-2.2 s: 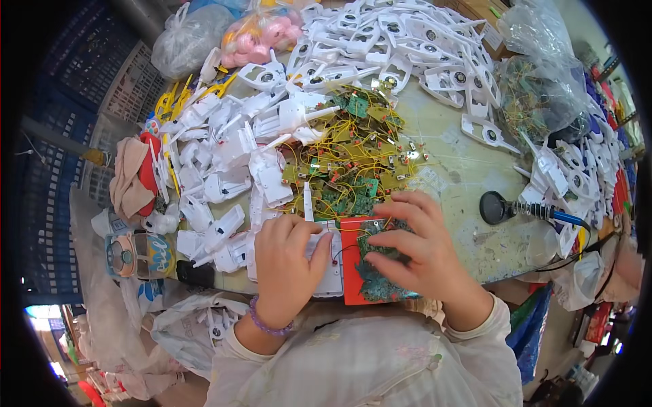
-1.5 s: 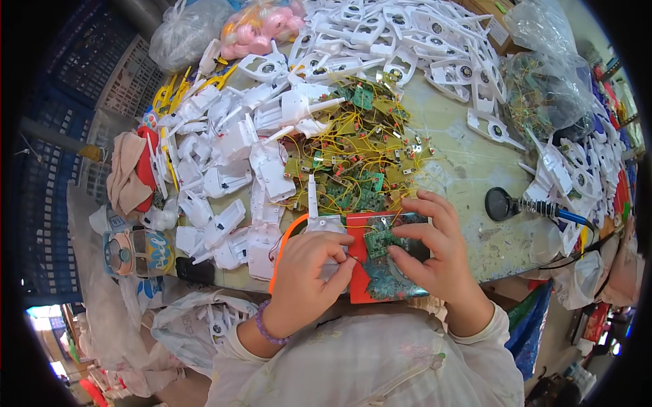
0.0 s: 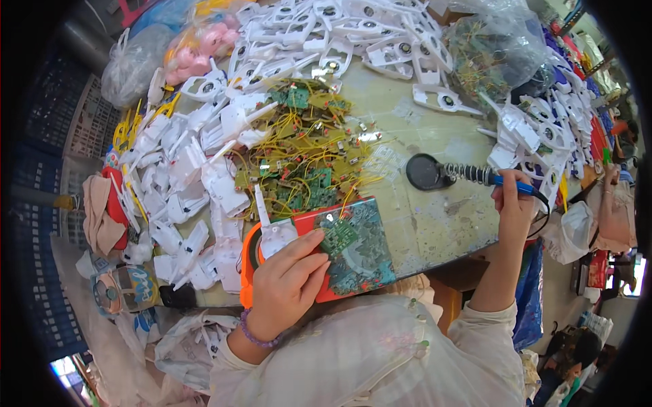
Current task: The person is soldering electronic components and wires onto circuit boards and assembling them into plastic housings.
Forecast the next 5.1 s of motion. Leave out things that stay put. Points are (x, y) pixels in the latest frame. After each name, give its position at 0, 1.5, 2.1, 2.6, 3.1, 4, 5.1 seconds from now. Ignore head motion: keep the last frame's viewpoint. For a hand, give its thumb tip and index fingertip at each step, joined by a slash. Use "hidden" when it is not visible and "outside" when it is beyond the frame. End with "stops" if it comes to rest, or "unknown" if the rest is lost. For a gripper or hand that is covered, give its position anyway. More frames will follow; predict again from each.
blue and black soldering iron: (506, 182) (402, 298) (399, 297) (396, 297) (393, 299) (425, 260) (430, 263)
left hand: (324, 263)/(321, 256) (324, 262)/(320, 259) (324, 261)/(320, 259) (325, 262)/(320, 259) (325, 261)/(321, 259) (324, 262)/(320, 256) (307, 272)/(305, 263)
right hand: (511, 171)/(504, 175) (434, 335)/(440, 314) (425, 337)/(433, 317) (424, 336)/(432, 316) (417, 337)/(426, 322) (466, 291)/(468, 272) (473, 287)/(468, 269)

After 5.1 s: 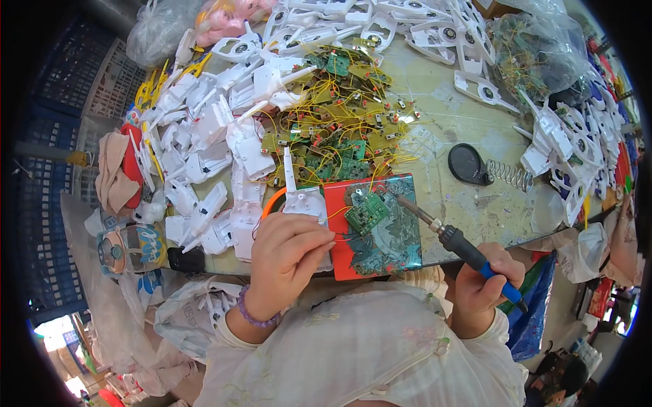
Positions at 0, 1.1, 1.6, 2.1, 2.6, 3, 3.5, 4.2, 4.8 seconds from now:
blue and black soldering iron: (466, 250) (399, 178) (472, 216) (479, 239) (467, 243) (461, 260) (456, 267) (451, 261) (454, 261)
left hand: (327, 246)/(326, 237) (352, 240)/(351, 232) (345, 241)/(342, 235) (340, 248)/(346, 239) (358, 242)/(357, 233) (355, 243)/(353, 236) (354, 243)/(351, 238) (351, 242)/(350, 236) (344, 252)/(343, 234)
right hand: (496, 285)/(492, 265) (399, 239)/(406, 190) (517, 269)/(501, 223) (527, 280)/(507, 245) (519, 280)/(498, 247) (510, 288)/(489, 260) (498, 294)/(481, 269) (490, 288)/(477, 265) (499, 289)/(482, 264)

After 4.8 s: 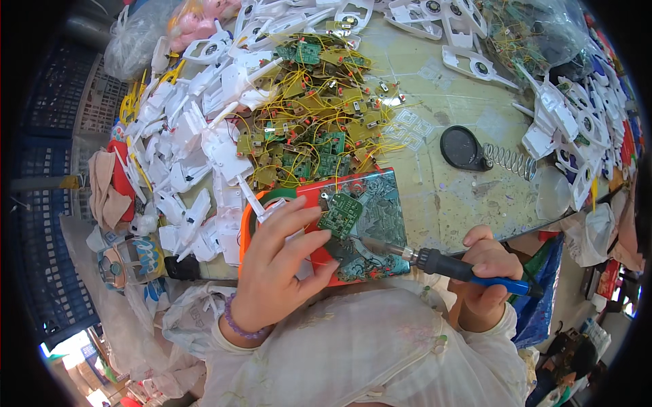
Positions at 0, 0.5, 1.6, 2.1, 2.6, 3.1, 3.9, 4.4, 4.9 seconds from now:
blue and black soldering iron: (446, 266) (455, 262) (446, 263) (446, 265) (440, 273) (435, 273) (424, 292) (442, 291) (437, 290)
left hand: (327, 257)/(322, 240) (313, 262)/(314, 255) (336, 245)/(333, 236) (330, 251)/(332, 239) (325, 259)/(331, 245) stops
right hand: (496, 298)/(479, 268) (511, 291)/(488, 264) (497, 298)/(478, 266) (496, 299)/(478, 268) (489, 303)/(472, 276) (485, 306)/(470, 275) (449, 336)/(446, 306) (477, 337)/(471, 302) unknown

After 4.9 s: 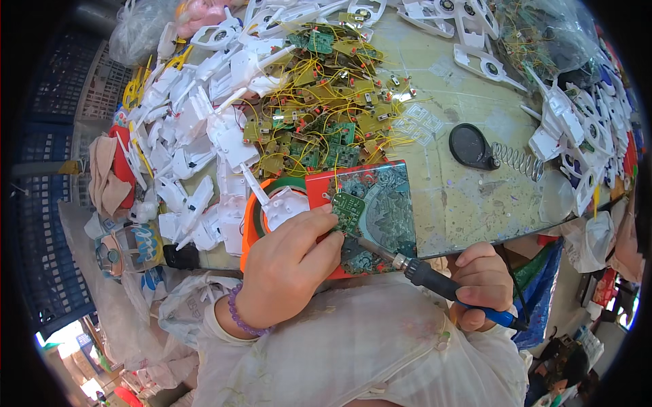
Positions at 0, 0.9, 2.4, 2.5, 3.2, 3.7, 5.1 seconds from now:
blue and black soldering iron: (448, 284) (438, 281) (554, 179) (553, 180) (546, 186) stops
small green circuit board with yellow wires: (347, 212) (347, 212) (351, 204) (352, 204) (347, 199) (305, 229) hidden
white plastic back housing with antenna: (286, 209) (286, 209) (286, 209) (286, 209) (281, 215) (286, 242) (289, 222)
left hand: (328, 251)/(336, 235) (328, 251)/(335, 235) (336, 243)/(340, 232) (337, 243)/(339, 231) (352, 220)/(336, 177) (295, 243)/(303, 200) (283, 231)/(278, 221)

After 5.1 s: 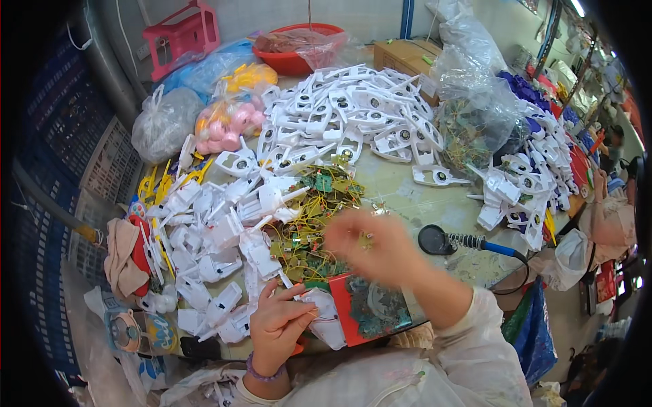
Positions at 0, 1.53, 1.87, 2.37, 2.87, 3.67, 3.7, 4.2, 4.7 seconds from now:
blue and black soldering iron: (483, 244) (483, 244) (483, 244) (490, 244) (512, 296) (430, 318) stops
white plastic back housing with antenna: (320, 310) (316, 298) stops
left hand: (316, 316)/(314, 309) (348, 321)/(347, 318) (350, 321)/(353, 315) (353, 318)/(353, 315) (352, 318)/(351, 319) (356, 323)/(354, 322) stops
right hand: (339, 231)/(335, 218) (367, 270)/(363, 245) (454, 285)/(453, 280) (497, 242)/(500, 233) (551, 306)/(546, 299) (476, 344)/(472, 323) (476, 344)/(472, 323) (475, 344)/(471, 324) (472, 348)/(468, 328)

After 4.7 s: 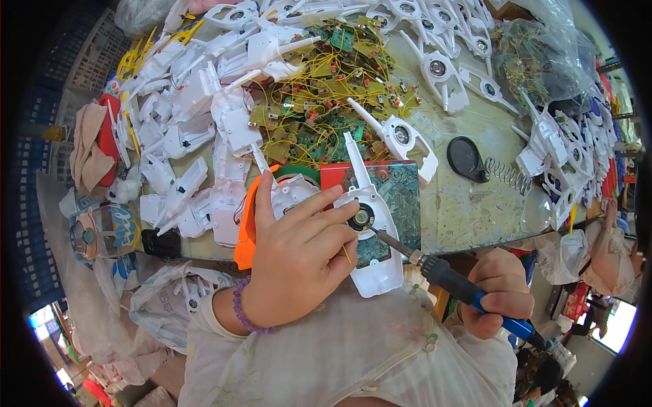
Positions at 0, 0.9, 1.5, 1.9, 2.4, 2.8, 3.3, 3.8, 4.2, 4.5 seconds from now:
blue and black soldering iron: (454, 283) (475, 279) (489, 263) (490, 264) (487, 265) (484, 271) (471, 279) (467, 278) stops
left hand: (345, 242)/(343, 242) (344, 240)/(344, 240) (329, 240)/(341, 224) (333, 226)/(343, 219) (345, 235)/(344, 229) (345, 240)/(346, 235) (348, 239)/(348, 239) stops
right hand: (486, 333)/(489, 301) (506, 331)/(507, 301) (514, 304)/(514, 276) (515, 303)/(514, 275) (513, 306)/(513, 277) (511, 313)/(507, 287) (487, 332)/(489, 301) unknown

